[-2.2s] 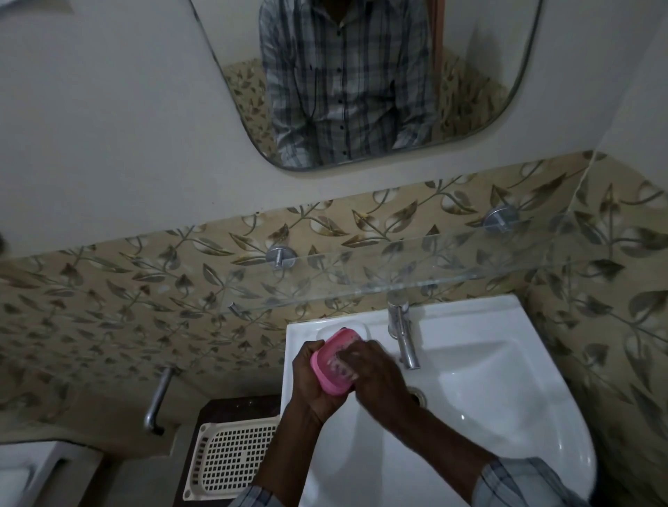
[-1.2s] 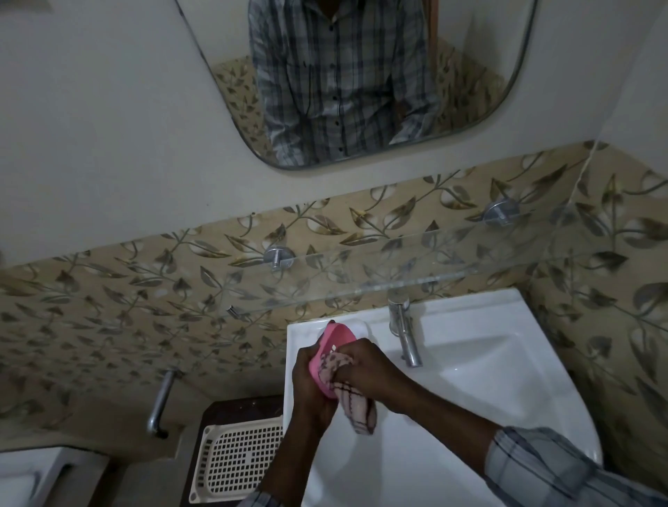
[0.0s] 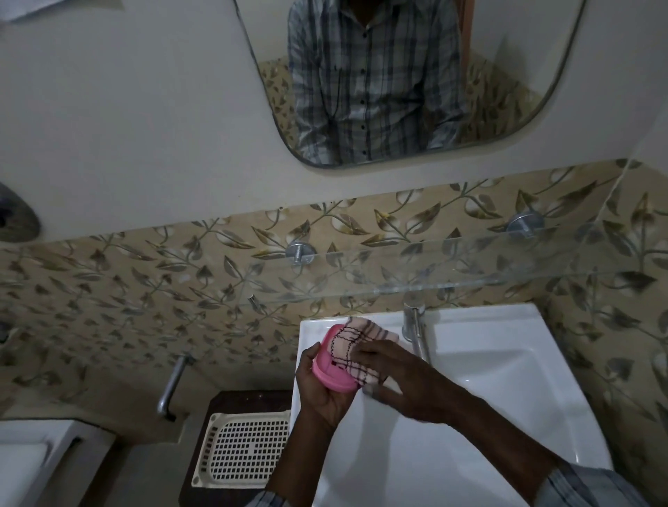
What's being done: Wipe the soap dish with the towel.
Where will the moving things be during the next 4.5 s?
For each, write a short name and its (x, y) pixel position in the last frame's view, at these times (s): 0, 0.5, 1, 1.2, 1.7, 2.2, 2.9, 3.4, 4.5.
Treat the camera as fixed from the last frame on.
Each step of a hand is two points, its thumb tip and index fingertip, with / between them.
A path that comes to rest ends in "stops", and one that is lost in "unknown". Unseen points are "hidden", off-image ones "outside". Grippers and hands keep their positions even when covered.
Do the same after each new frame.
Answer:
pink perforated soap dish: (334, 361) (331, 362) (340, 362) (337, 368) (338, 369) (347, 355) (336, 365) (342, 358) (336, 360)
pink checkered towel: (360, 346) (392, 344) (375, 329) (355, 367) (356, 372) (366, 343) (347, 366) (361, 366) (408, 347)
left hand: (326, 344)/(355, 336) (322, 344)/(348, 351) (330, 342)/(356, 346) (346, 349)/(369, 351) (335, 345)/(365, 353) (351, 347)/(348, 323) (339, 349)/(365, 353) (340, 342)/(360, 345) (338, 352)/(351, 341)
right hand: (362, 388)/(353, 351) (399, 329)/(390, 324) (373, 343)/(374, 327) (373, 380)/(348, 368) (377, 372)/(354, 361) (358, 328)/(349, 326) (364, 371)/(344, 367) (360, 344)/(360, 344) (405, 345)/(398, 335)

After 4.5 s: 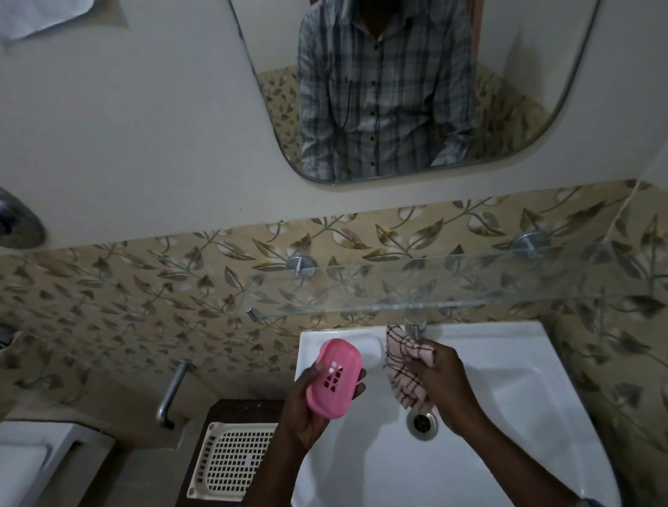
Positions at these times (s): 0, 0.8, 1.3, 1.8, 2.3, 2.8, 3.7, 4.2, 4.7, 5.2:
pink perforated soap dish: (334, 377) (346, 390) (344, 373) (338, 375) (342, 374) (349, 371) (345, 352) (346, 359) (372, 363) (376, 356)
pink checkered towel: (407, 366) (356, 363) (352, 356) (347, 359) (369, 353) (366, 346) (380, 362) (379, 383) (388, 405) (369, 399)
left hand: (336, 370)/(349, 357) (344, 369)/(340, 366) (353, 377)/(350, 372) (337, 374)/(348, 372) (344, 373)/(345, 368) (341, 355)/(346, 359) (334, 367)/(330, 351) (342, 384)/(335, 372) (361, 385)/(367, 380) (340, 361)/(362, 371)
right hand: (404, 363)/(397, 353) (352, 372)/(345, 345) (340, 377)/(341, 338) (359, 359)/(341, 341) (369, 354)/(365, 333) (364, 353)/(363, 333) (374, 344)/(374, 341) (371, 368)/(369, 379) (379, 362)/(365, 367) (395, 337)/(396, 323)

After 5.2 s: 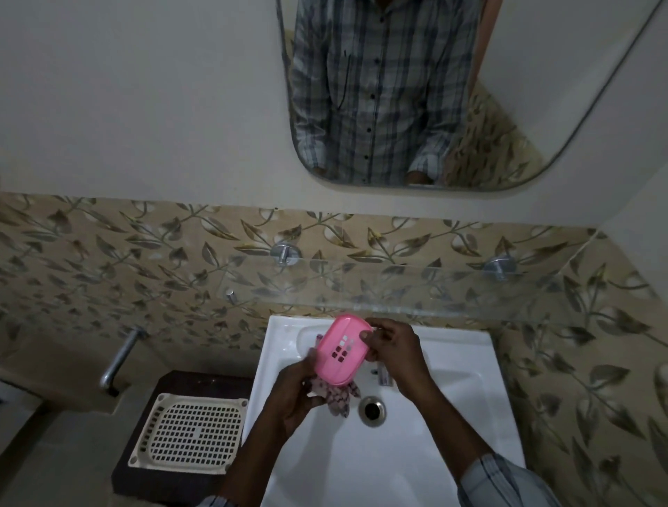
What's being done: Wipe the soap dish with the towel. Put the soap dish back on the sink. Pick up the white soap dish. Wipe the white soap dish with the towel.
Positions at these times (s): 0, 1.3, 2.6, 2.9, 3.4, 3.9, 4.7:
pink perforated soap dish: (342, 349) (422, 351) stops
white soap dish lid with floral print: (313, 338) (313, 338) (320, 353) (324, 378) (326, 387) (330, 387) (317, 366)
pink checkered towel: (334, 390) (327, 382) (379, 398) (380, 377) (382, 381) (383, 383) (364, 363)
left hand: (312, 352)/(330, 363) (320, 393)/(315, 382) (309, 378)/(302, 337) (304, 408)/(317, 364) (314, 423)/(344, 368) (329, 413)/(338, 357) (304, 340)/(328, 351)
right hand: (367, 336)/(369, 322) (453, 345)/(445, 351) (375, 404)/(377, 383) (374, 382)/(380, 358) (377, 386)/(384, 363) (378, 383)/(378, 368) (362, 363)/(359, 344)

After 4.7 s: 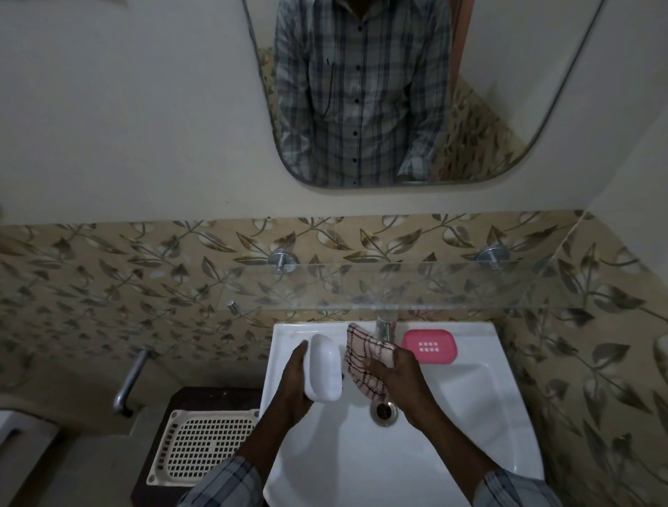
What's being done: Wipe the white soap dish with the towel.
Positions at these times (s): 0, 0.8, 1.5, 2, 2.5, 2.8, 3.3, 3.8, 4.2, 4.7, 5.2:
white soap dish lid with floral print: (324, 368) (333, 366) (339, 358) (343, 356) (344, 350) (334, 368) (336, 371) (334, 358) (334, 361) (328, 359) (330, 354)
pink checkered towel: (368, 361) (344, 382) (361, 366) (351, 376) (366, 350) (351, 367) (353, 365) (375, 368) (345, 355) (349, 348) (344, 355)
left hand: (308, 343)/(334, 352) (326, 331)/(340, 347) (329, 344)/(330, 322) (342, 332)/(358, 350) (320, 336)/(336, 334) (338, 343)/(361, 353) (332, 349)/(352, 353) (344, 354)/(348, 342) (333, 362)/(334, 373) (319, 358)/(332, 352) (339, 356)/(340, 362)
right hand: (367, 361)/(362, 342) (351, 387)/(335, 376) (341, 360)/(341, 351) (351, 384)/(341, 367) (346, 361)/(346, 348) (341, 371)/(336, 357) (346, 383)/(335, 358) (369, 353)/(363, 345) (347, 370)/(339, 338) (354, 358)/(341, 332) (343, 350)/(335, 342)

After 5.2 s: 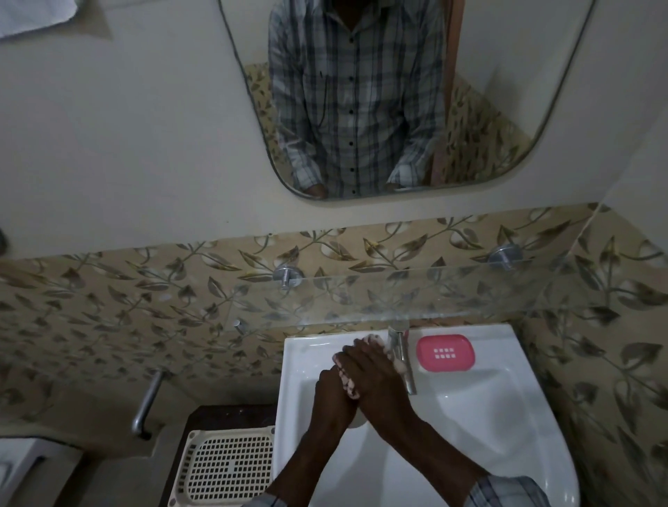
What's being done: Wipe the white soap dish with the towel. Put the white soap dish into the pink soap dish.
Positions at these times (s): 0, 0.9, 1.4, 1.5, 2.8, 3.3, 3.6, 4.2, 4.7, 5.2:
pink perforated soap dish: (445, 353) (445, 353) (445, 353) (445, 353) (445, 353) (445, 353) (445, 353) (437, 358) (438, 353) (392, 365)
white soap dish lid with floral print: (342, 368) (346, 358) (331, 383) (329, 384) (303, 389) (366, 350) (413, 348) (435, 346) (440, 344) (403, 356)
pink checkered towel: (355, 369) (363, 394) (354, 386) (352, 397) (347, 346) (348, 351) stops
left hand: (351, 369)/(352, 375) (321, 352)/(331, 348) (321, 372)/(344, 364) (317, 367)/(346, 363) (295, 363)/(314, 369) (329, 351)/(360, 336) (348, 347)/(378, 337) (350, 408)/(353, 412) (364, 377)/(369, 378) (391, 350)/(378, 326)
right hand: (353, 364)/(345, 356) (362, 370)/(361, 373) (363, 399)/(354, 363) (363, 416)/(349, 373) (327, 370)/(339, 346) (344, 375)/(360, 342) (400, 365)/(407, 330) (446, 368)/(429, 324) (446, 368)/(440, 318) (388, 368)/(388, 335)

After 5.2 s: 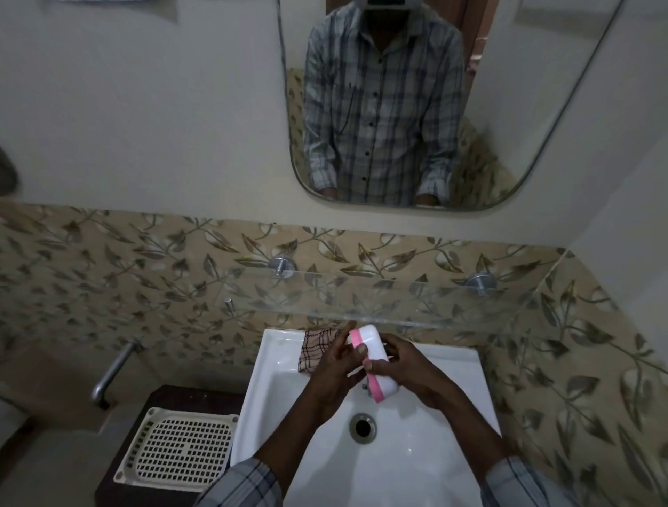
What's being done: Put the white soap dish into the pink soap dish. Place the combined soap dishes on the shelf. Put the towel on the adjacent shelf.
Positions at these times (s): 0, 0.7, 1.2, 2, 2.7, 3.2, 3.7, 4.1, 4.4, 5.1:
pink perforated soap dish: (365, 366) (349, 369) (363, 392) (379, 306) stops
white soap dish lid with floral print: (377, 359) (358, 361) (365, 375) (380, 287) stops
pink checkered towel: (319, 349) (319, 349) (319, 349) (319, 349) (319, 349) (327, 352) (330, 350) (336, 374) (310, 392) (323, 389)
left hand: (368, 350)/(359, 328) (357, 343)/(357, 344) (339, 366)/(345, 366) (353, 271)/(351, 288) (306, 309)/(316, 333) (316, 359)/(321, 352) (319, 359)/(315, 352) (310, 385)/(318, 378) (309, 357)/(327, 358) (301, 354)/(316, 364)
right hand: (362, 365)/(366, 338) (354, 400)/(367, 331) (382, 380)/(387, 380) (400, 287)/(404, 292) (417, 299)/(413, 308) (344, 381)/(335, 376) (338, 383)/(341, 400) (355, 358)/(328, 358) (316, 379)/(310, 362) (358, 366)/(343, 371)

